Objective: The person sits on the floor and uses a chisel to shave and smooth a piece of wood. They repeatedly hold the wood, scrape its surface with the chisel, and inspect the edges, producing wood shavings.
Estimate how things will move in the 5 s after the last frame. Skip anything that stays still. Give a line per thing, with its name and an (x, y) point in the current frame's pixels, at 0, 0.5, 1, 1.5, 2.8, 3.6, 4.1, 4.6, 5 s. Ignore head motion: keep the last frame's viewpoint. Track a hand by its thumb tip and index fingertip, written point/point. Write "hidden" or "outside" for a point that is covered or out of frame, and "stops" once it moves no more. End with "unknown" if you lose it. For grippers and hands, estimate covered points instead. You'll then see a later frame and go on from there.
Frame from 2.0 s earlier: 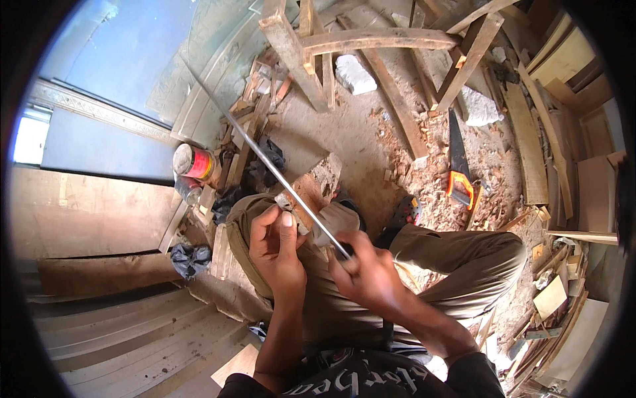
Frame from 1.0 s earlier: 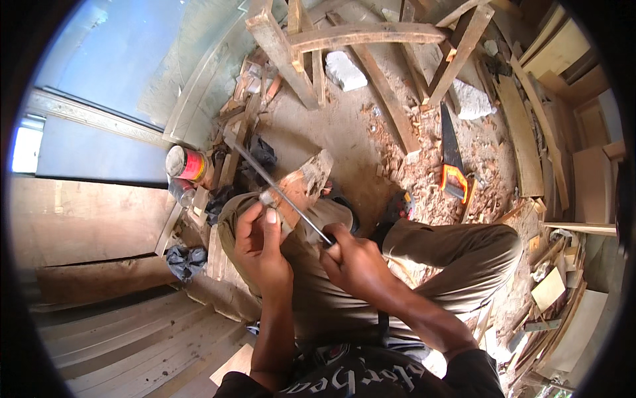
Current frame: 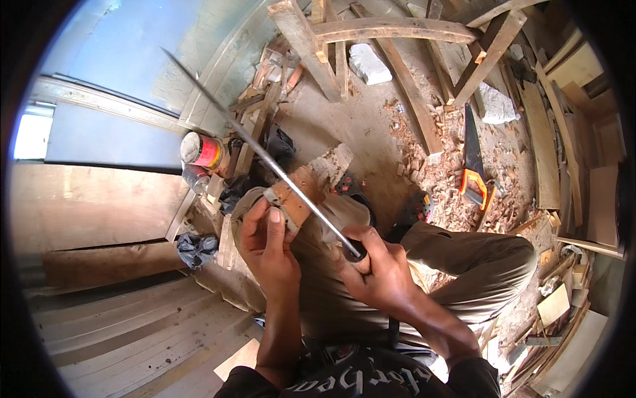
machete with wooden handle: (273, 166) (268, 170) (288, 189) (375, 158) (372, 142) (292, 208) (268, 204) (303, 212) (265, 235)
weathered notched wooden plank: (306, 186) (325, 194) (317, 198) (327, 198) (346, 196) (325, 209) (327, 203) (329, 202) (333, 204)
left hand: (272, 215)/(266, 198) (297, 233)/(288, 216) (284, 227)/(274, 212) (315, 244)/(304, 228) (342, 203)/(328, 177) (302, 254)/(294, 243) (294, 247)/(288, 239) (292, 243)/(286, 231) (296, 245)/(288, 236)
right hand: (341, 262)/(346, 232) (333, 272)/(338, 246) (343, 268)/(346, 244) (360, 271)/(368, 257) (351, 247)/(366, 226) (343, 281)/(353, 264) (345, 287)/(353, 267) (354, 267)/(362, 252) (348, 286)/(356, 267)

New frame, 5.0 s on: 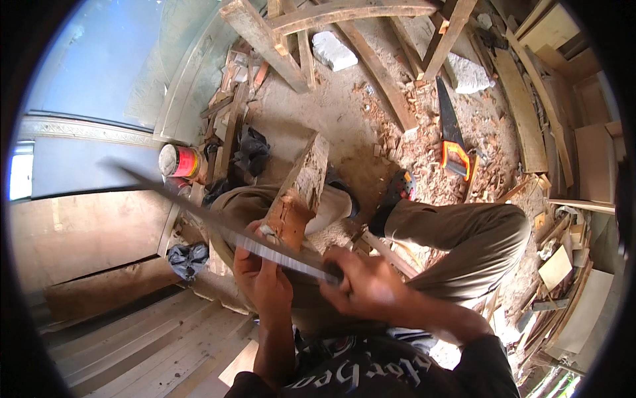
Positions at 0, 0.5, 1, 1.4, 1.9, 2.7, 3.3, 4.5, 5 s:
machete with wooden handle: (238, 236) (260, 229) (270, 201) (235, 190) (250, 213) (223, 226) (233, 231) (268, 212) (227, 230)
left hand: (269, 241)/(261, 234) (262, 241)/(257, 231) (262, 240)/(254, 233) (270, 236)/(261, 228) (273, 241)/(266, 234) (273, 241)/(267, 237) (278, 242)/(270, 239) (273, 246)/(265, 241) (280, 247)/(273, 239)
right hand: (330, 275)/(334, 255) (322, 270)/(327, 250) (332, 263)/(337, 243) (322, 268)/(328, 246) (323, 270)/(328, 249) (325, 275)/(328, 254) (331, 267)/(333, 247) (333, 252)/(336, 238) (338, 270)/(338, 248)

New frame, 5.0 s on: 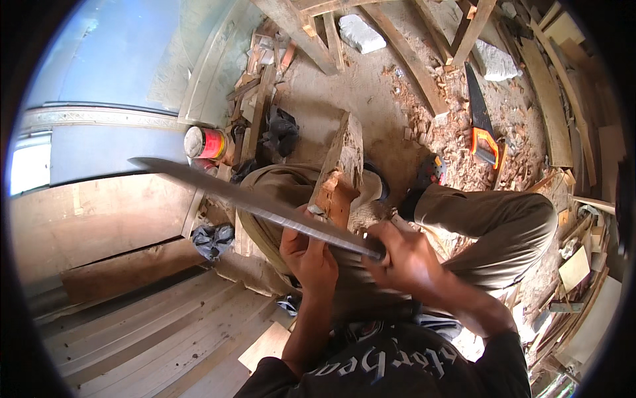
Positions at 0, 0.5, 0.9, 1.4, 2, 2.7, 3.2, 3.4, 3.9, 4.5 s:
machete with wooden handle: (260, 206) (284, 206) (309, 179) (265, 185) (288, 145) (303, 82) (370, 60) (398, 104) (411, 139) (400, 146)
weathered notched wooden plank: (338, 174) (338, 171) (342, 172) (334, 166) (326, 170) (336, 174) (366, 173) (354, 166) (307, 131) (289, 104)
left hand: (315, 224)/(308, 216) (308, 225)/(301, 220) (313, 223)/(301, 210) (308, 211)/(291, 188) (296, 205)/(286, 180) (329, 191)/(314, 153) (353, 235)/(364, 201) (338, 223)/(337, 194) (257, 143)/(258, 122) (206, 76)/(199, 74)
right hand: (372, 250)/(373, 227) (370, 249)/(372, 229) (378, 228)/(384, 213) (360, 253)/(374, 235) (343, 223)/(354, 197) (327, 143)/(336, 149) (381, 110)/(392, 117) (397, 152)/(402, 155) (403, 162)/(409, 178) (391, 165)/(395, 180)

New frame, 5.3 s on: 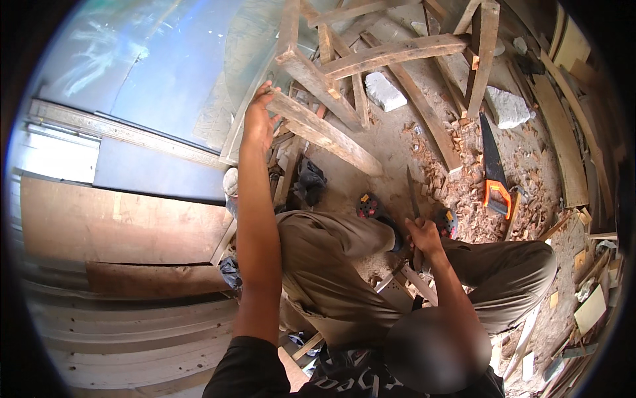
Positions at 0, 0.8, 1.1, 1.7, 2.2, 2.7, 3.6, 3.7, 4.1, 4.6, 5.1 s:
machete with wooden handle: (414, 207) (414, 208) (417, 208) (396, 179) (322, 205) (326, 206) (316, 219) (303, 200) (292, 205) (317, 223) (337, 220)
weathered notched wooden plank: (320, 131) (324, 129) (326, 138) (331, 147) (319, 186) (331, 210) (333, 217) (333, 211) (340, 212) (338, 223) (341, 221)
left hand: (272, 90)/(271, 79) (287, 91)/(293, 77) (301, 96)/(292, 108) (297, 105)/(299, 118) (280, 184)/(291, 185) (298, 217)/(303, 213) (304, 227)/(304, 227) (304, 229)/(305, 230) (309, 227)/(309, 224) (305, 238)/(308, 234) (311, 233)/(312, 228)
right hand: (407, 220)/(410, 233) (409, 218)/(415, 232) (410, 219)/(417, 232) (398, 213)/(393, 224) (342, 261)/(351, 253) (350, 263)/(359, 251) (345, 278)/(357, 264) (344, 280)/(353, 261) (341, 293)/(354, 272) (350, 279)/(362, 264) (370, 272)/(377, 257)

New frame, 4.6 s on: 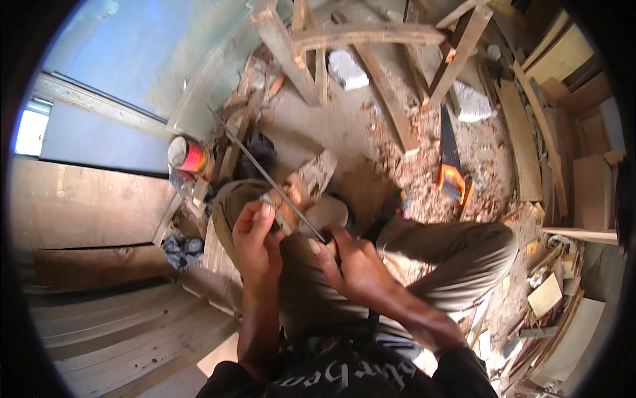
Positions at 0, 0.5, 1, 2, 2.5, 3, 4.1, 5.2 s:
machete with wooden handle: (278, 189) (297, 189) (314, 191) (348, 128) (279, 132) (374, 125) (292, 179) (338, 178)
weathered notched wooden plank: (300, 191) (304, 188) (299, 186) (307, 189) (308, 185) (296, 171) (278, 162) (267, 161)
left hand: (264, 207)/(266, 203) (271, 201)/(272, 195) (270, 199)/(270, 192) (295, 213)/(283, 183) (300, 205)/(290, 172) (277, 187)/(265, 162) (268, 175)/(255, 153) (229, 157)/(235, 152)
right hand: (316, 253)/(326, 236) (333, 246)/(340, 229) (329, 236)/(323, 243) (328, 188)/(349, 161) (322, 185)/(325, 165) (359, 163)/(367, 158) (306, 228)/(297, 234) (342, 222)/(329, 224)

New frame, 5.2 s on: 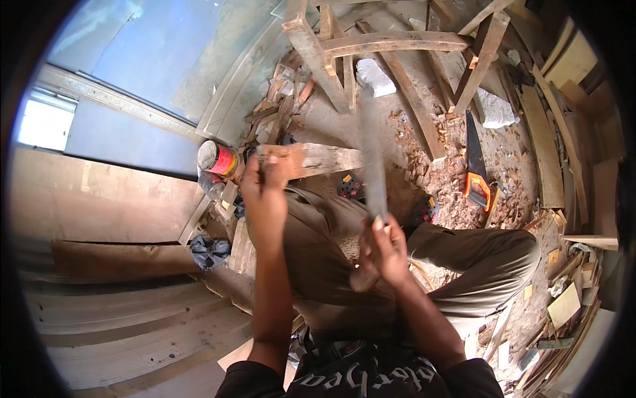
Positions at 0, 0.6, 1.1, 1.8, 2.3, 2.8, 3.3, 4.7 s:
machete with wooden handle: (374, 179) (419, 181) (468, 173) (444, 196) (398, 187) (382, 163) (342, 165) (328, 142)
weathered notched wooden plank: (306, 160) (305, 155) (343, 146) (348, 156) (323, 144) (329, 149) (355, 159) (353, 165)
left hand: (270, 154)/(275, 150) (190, 154)/(202, 147) (211, 150)/(225, 137) (215, 158)/(244, 132) (245, 138)/(252, 127) (293, 155)/(288, 144) (323, 176)/(315, 156) (318, 181)/(314, 163)
right hand: (377, 221)/(363, 224) (413, 185)/(403, 197) (478, 172)/(461, 160) (467, 178)/(451, 172) (403, 166)/(394, 170) (370, 216)/(378, 210) (365, 234)/(372, 215) (363, 239)/(369, 220)

